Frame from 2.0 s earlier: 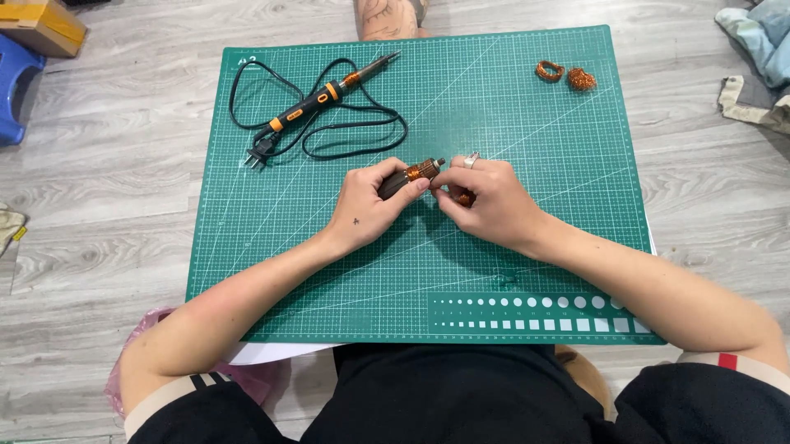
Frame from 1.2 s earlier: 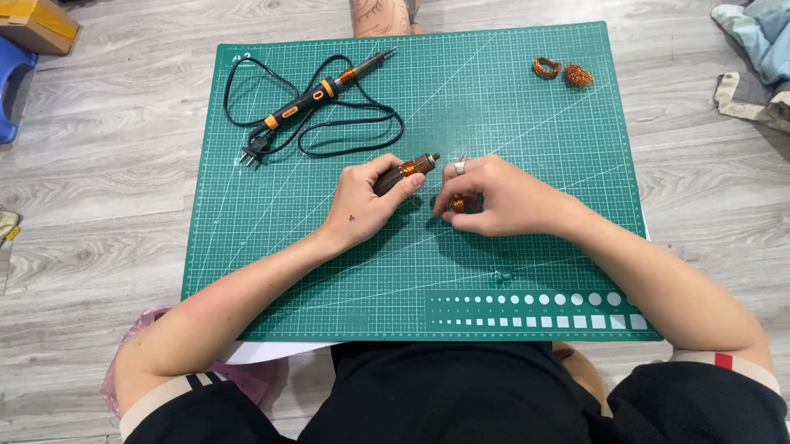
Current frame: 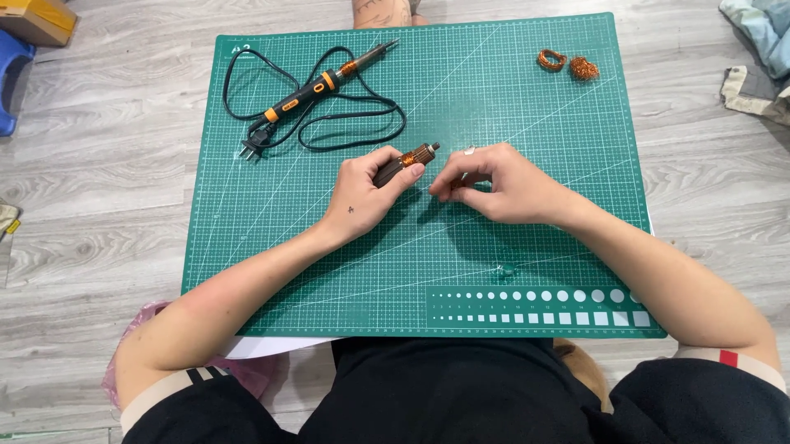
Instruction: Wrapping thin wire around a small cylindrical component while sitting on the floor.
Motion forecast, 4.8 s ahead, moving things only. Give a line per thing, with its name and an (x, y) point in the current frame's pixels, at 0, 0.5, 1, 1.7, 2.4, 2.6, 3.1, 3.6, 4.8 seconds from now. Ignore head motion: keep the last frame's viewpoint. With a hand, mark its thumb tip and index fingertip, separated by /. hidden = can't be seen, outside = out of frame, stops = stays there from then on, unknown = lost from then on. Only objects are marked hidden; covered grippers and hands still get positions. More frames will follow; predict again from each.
cylindrical motor armature with copper windings: (405, 163) (406, 162) (408, 166) (404, 159) (403, 156) (400, 157) (399, 154) (372, 134) (406, 169)
small copper wire coil: (468, 180) hidden hidden (488, 169) (478, 178) (478, 176) (479, 170) (494, 132) (536, 181)
left hand: (420, 164)/(410, 180) (420, 164)/(410, 179) (422, 169)/(411, 180) (419, 162)/(410, 175) (417, 157)/(407, 174) (415, 158)/(407, 176) (414, 157)/(404, 174) (378, 134)/(387, 155) (422, 173)/(418, 181)
right hand: (453, 196)/(438, 197) (446, 188)/(438, 181) (451, 160)/(468, 154) (457, 163)/(455, 163) (458, 187)/(441, 181) (465, 179)/(450, 163) (491, 179)/(453, 173) (486, 141)/(462, 129) (444, 181)/(427, 187)

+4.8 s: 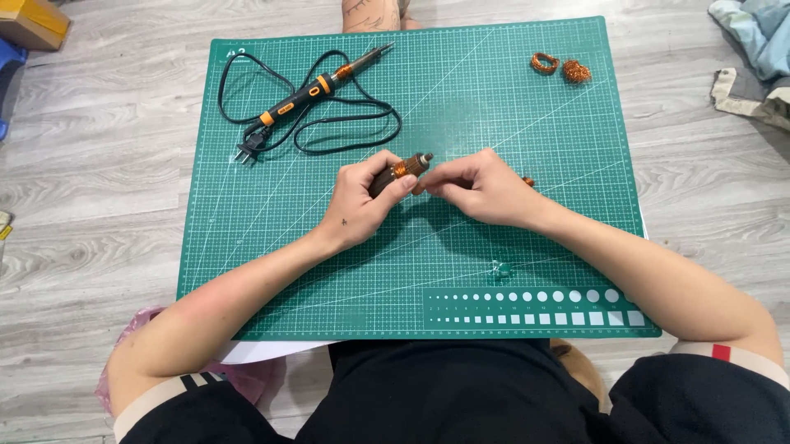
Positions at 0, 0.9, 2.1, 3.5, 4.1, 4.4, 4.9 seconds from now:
cylindrical motor armature with copper windings: (399, 173) (410, 183) (411, 189) (400, 169) (425, 205) (413, 192) (395, 167)
small copper wire coil: (527, 183) (463, 194) hidden (473, 187) (464, 188) (460, 189) (452, 191)
left hand: (415, 177)/(410, 185) (425, 191)/(420, 176) (425, 201)/(421, 180) (415, 178)/(412, 166) (429, 216)/(428, 190) (425, 202)/(428, 170) (411, 172)/(411, 170)
right hand: (437, 184)/(420, 190) (435, 181)/(428, 187) (431, 182)/(441, 187) (442, 178)/(441, 184) (431, 184)/(447, 181) (433, 181)/(439, 182) (442, 190)/(427, 187)

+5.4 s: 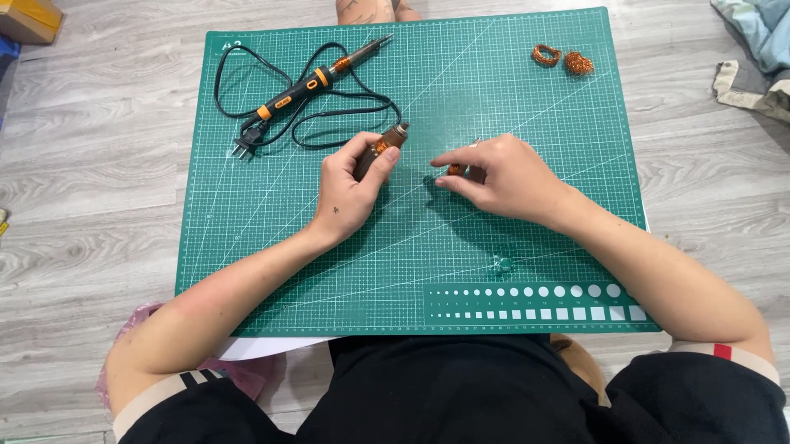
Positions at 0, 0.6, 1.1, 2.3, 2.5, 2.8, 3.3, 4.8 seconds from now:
cylindrical motor armature with copper windings: (381, 148) (366, 134) (388, 157) (416, 193) (417, 197) (426, 211) (416, 204) (421, 194)
small copper wire coil: (457, 170) (485, 142) (466, 205) (466, 205) (466, 205) (466, 205) (466, 205) (470, 170)
left hand: (394, 148)/(398, 154) (370, 131)/(383, 139) (406, 158)/(404, 157) (431, 202)/(426, 183) (431, 206)/(426, 185) (435, 223)/(429, 197) (434, 209)/(433, 183) (431, 210)/(424, 174)
right hand: (447, 176)/(435, 163) (485, 147)/(478, 130) (464, 187)/(442, 119) (453, 183)/(437, 187) (449, 180)/(436, 168) (437, 178)/(448, 182) (429, 184)/(443, 190) (443, 166)/(443, 164)

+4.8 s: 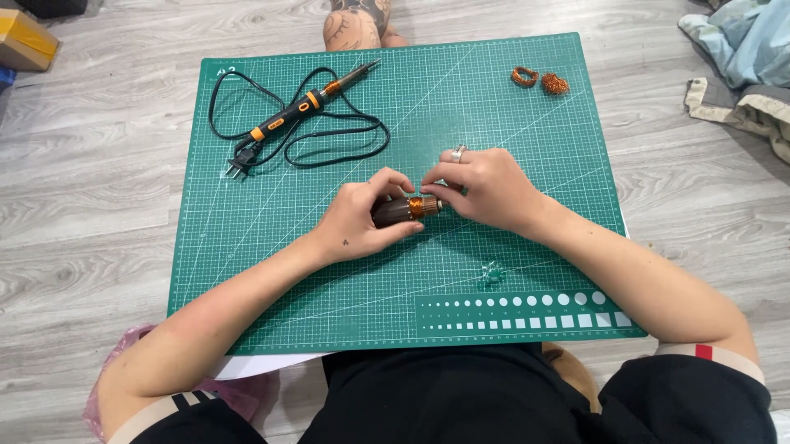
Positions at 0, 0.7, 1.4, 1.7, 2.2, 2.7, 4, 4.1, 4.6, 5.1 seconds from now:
cylindrical motor armature with copper windings: (407, 210) (407, 212) (398, 193) (422, 225) (405, 208) (399, 193) (401, 210) (398, 208) (394, 187) (410, 213)
small copper wire coil: (453, 186) (454, 185) (454, 184) hidden hidden hidden hidden hidden (445, 205) (455, 183)
left hand: (417, 225)/(409, 191) (413, 221)/(414, 190) (410, 206)/(406, 177) (419, 228)/(429, 213) (409, 212)/(414, 192) (403, 202)/(407, 173) (412, 217)/(407, 192) (412, 215)/(407, 190) (409, 196)/(400, 181) (417, 226)/(415, 201)
right hand: (427, 183)/(428, 182) (420, 186)/(431, 191) (432, 182)/(440, 190) (428, 179)/(440, 185) (418, 206)/(433, 203) (419, 197)/(421, 202) (418, 194)/(426, 196) (416, 196)/(427, 199) (424, 195)/(424, 202) (435, 193)/(430, 198)

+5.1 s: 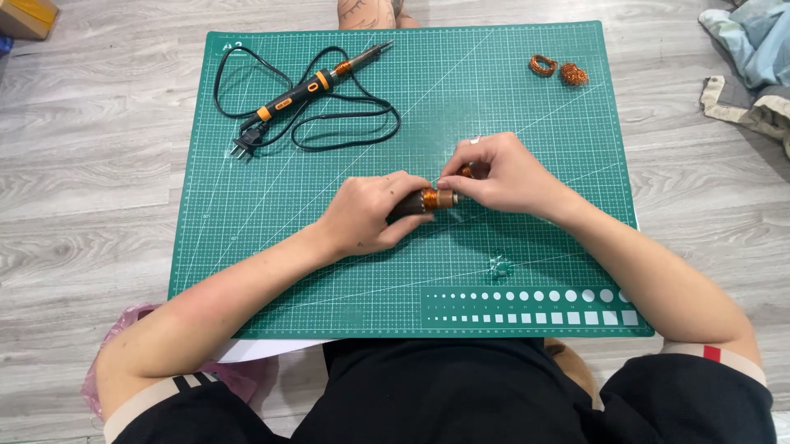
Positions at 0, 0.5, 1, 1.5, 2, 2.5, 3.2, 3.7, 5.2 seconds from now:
cylindrical motor armature with copper windings: (421, 201) (409, 193) (400, 174) (401, 172) (411, 194) (424, 208) (409, 175) (400, 169) (406, 183)
small copper wire coil: (469, 171) (453, 188) (452, 185) (444, 188) (446, 184) (448, 181) (437, 187) (434, 185) (430, 175)
left hand: (428, 215)/(427, 189) (420, 202)/(416, 179) (410, 184)/(404, 163) (414, 182)/(405, 161) (423, 211)/(422, 186) (429, 216)/(426, 194) (419, 186)/(421, 154) (416, 176)/(413, 145) (417, 190)/(418, 164)
right hand: (447, 181)/(443, 186) (433, 182)/(434, 187) (440, 185)/(422, 155) (435, 195)/(420, 188) (449, 185)/(435, 189) (439, 191)/(431, 183) (438, 188)/(431, 185) (431, 190)/(430, 180) (429, 192)/(424, 168)

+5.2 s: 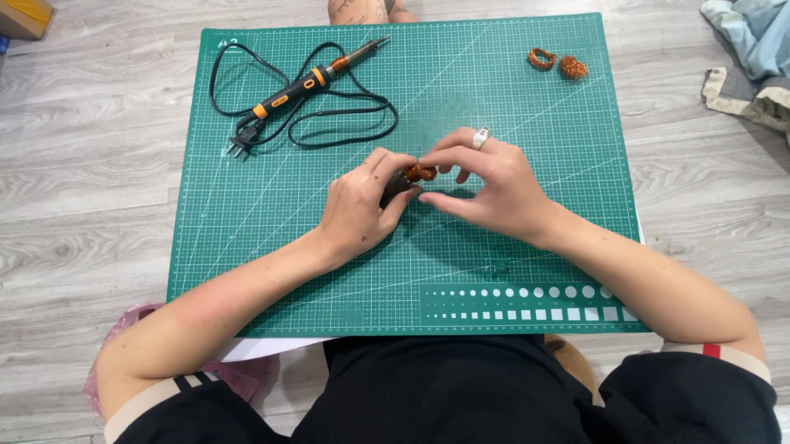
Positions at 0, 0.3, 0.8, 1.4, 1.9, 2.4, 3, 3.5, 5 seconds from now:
cylindrical motor armature with copper windings: (404, 180) (406, 181) (407, 182) (405, 187) (408, 179) (411, 182) (410, 181) (414, 183) (419, 185)
small copper wire coil: (427, 173) (433, 170) (433, 173) (424, 182) (436, 163) (447, 157) (444, 155) (452, 151) (460, 156)
left hand: (415, 187)/(415, 161) (419, 187)/(417, 166) (416, 187)/(418, 166) (417, 188)/(421, 168) (417, 190)/(417, 162) (418, 192)/(423, 164) (418, 189)/(423, 161) (418, 192)/(427, 164) (422, 194)/(431, 168)
right hand: (426, 189)/(422, 165) (429, 180)/(420, 157) (434, 171)/(433, 165) (437, 168)/(437, 172) (453, 150)/(453, 156) (461, 138)/(454, 139) (445, 170)/(434, 145) (450, 160)/(438, 152) (450, 160)/(444, 163)

